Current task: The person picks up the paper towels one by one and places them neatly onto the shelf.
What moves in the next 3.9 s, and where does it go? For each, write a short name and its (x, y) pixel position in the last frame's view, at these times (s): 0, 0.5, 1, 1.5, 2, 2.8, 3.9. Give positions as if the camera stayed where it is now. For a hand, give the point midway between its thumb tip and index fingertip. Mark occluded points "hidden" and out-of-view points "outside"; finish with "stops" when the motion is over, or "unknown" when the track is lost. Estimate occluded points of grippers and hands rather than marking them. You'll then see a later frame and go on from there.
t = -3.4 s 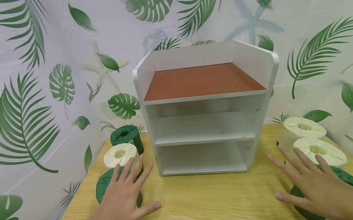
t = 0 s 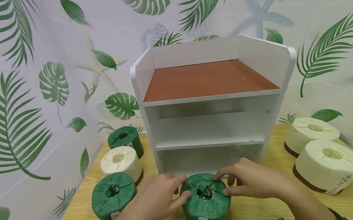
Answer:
left hand: (193, 184) (201, 187) (200, 187) (200, 187) (200, 185) (196, 188) (195, 186)

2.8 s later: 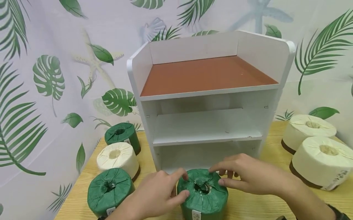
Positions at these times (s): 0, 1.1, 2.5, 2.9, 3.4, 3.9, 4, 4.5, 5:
green wrapped paper roll: (202, 196) (202, 196) (203, 198) (201, 199) (202, 200) (198, 198) (198, 198) (195, 197) (195, 197)
left hand: (193, 184) (192, 182) (195, 190) (190, 187) (193, 191) (188, 185) (190, 188) (186, 185) (193, 184)
right hand: (215, 175) (213, 175) (215, 177) (217, 177) (216, 181) (213, 176) (211, 174) (210, 179) (206, 173)

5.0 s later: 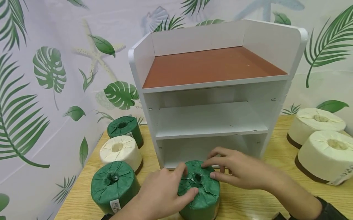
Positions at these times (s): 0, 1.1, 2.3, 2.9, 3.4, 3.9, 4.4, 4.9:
green wrapped paper roll: (198, 190) (202, 191) (202, 194) (201, 195) (203, 195) (199, 196) (195, 194) (187, 160)
left hand: (196, 178) (199, 178) (200, 178) (195, 175) (200, 183) (169, 150) (164, 146) (164, 147)
right hand: (209, 167) (211, 171) (216, 186) (216, 175) (214, 179) (205, 199) (200, 195) (189, 158)

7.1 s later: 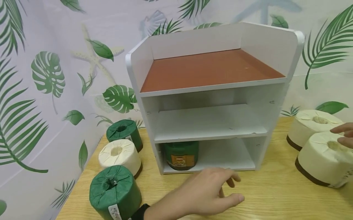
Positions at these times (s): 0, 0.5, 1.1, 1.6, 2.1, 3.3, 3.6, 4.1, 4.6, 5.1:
cream wrapped paper roll: (328, 159) (311, 171) (298, 180) (259, 197) (211, 191) (202, 194) (202, 194) (200, 195) (201, 195) (197, 193)
left hand: (242, 182) (252, 173) (254, 168) (251, 173) (209, 171) (194, 180) (195, 184) (189, 178) (192, 186) (189, 180)

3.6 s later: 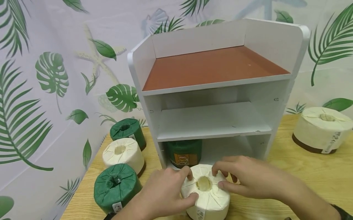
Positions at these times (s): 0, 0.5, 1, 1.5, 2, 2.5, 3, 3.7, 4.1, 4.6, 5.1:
cream wrapped paper roll: (206, 193) (203, 193) (204, 193) (201, 191) (200, 191) (199, 189) (198, 190) (197, 189) (197, 189) (200, 188) (206, 187)
left hand: (198, 182) (193, 176) (196, 184) (192, 178) (193, 182) (192, 179) (189, 180) (191, 181) (191, 182) (192, 177) (197, 179)
right hand: (219, 176) (219, 179) (217, 175) (216, 174) (217, 178) (214, 172) (214, 176) (211, 171) (213, 174) (217, 179) (211, 192)

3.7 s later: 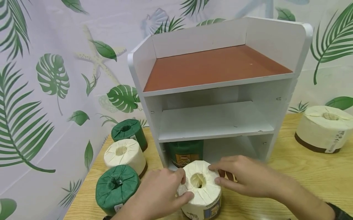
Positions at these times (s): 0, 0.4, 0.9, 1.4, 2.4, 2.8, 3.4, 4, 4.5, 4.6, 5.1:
cream wrapped paper roll: (199, 190) (199, 189) (202, 189) (208, 187) (230, 158) (229, 153) (230, 148) stops
left hand: (192, 182) (193, 182) (194, 178) (199, 179) (170, 143) (171, 143) (171, 142) (169, 144) (133, 156) (125, 157) (119, 170)
right hand: (213, 171) (215, 175) (219, 179) (213, 193) (234, 156) (236, 146) (239, 145) (241, 133) stops

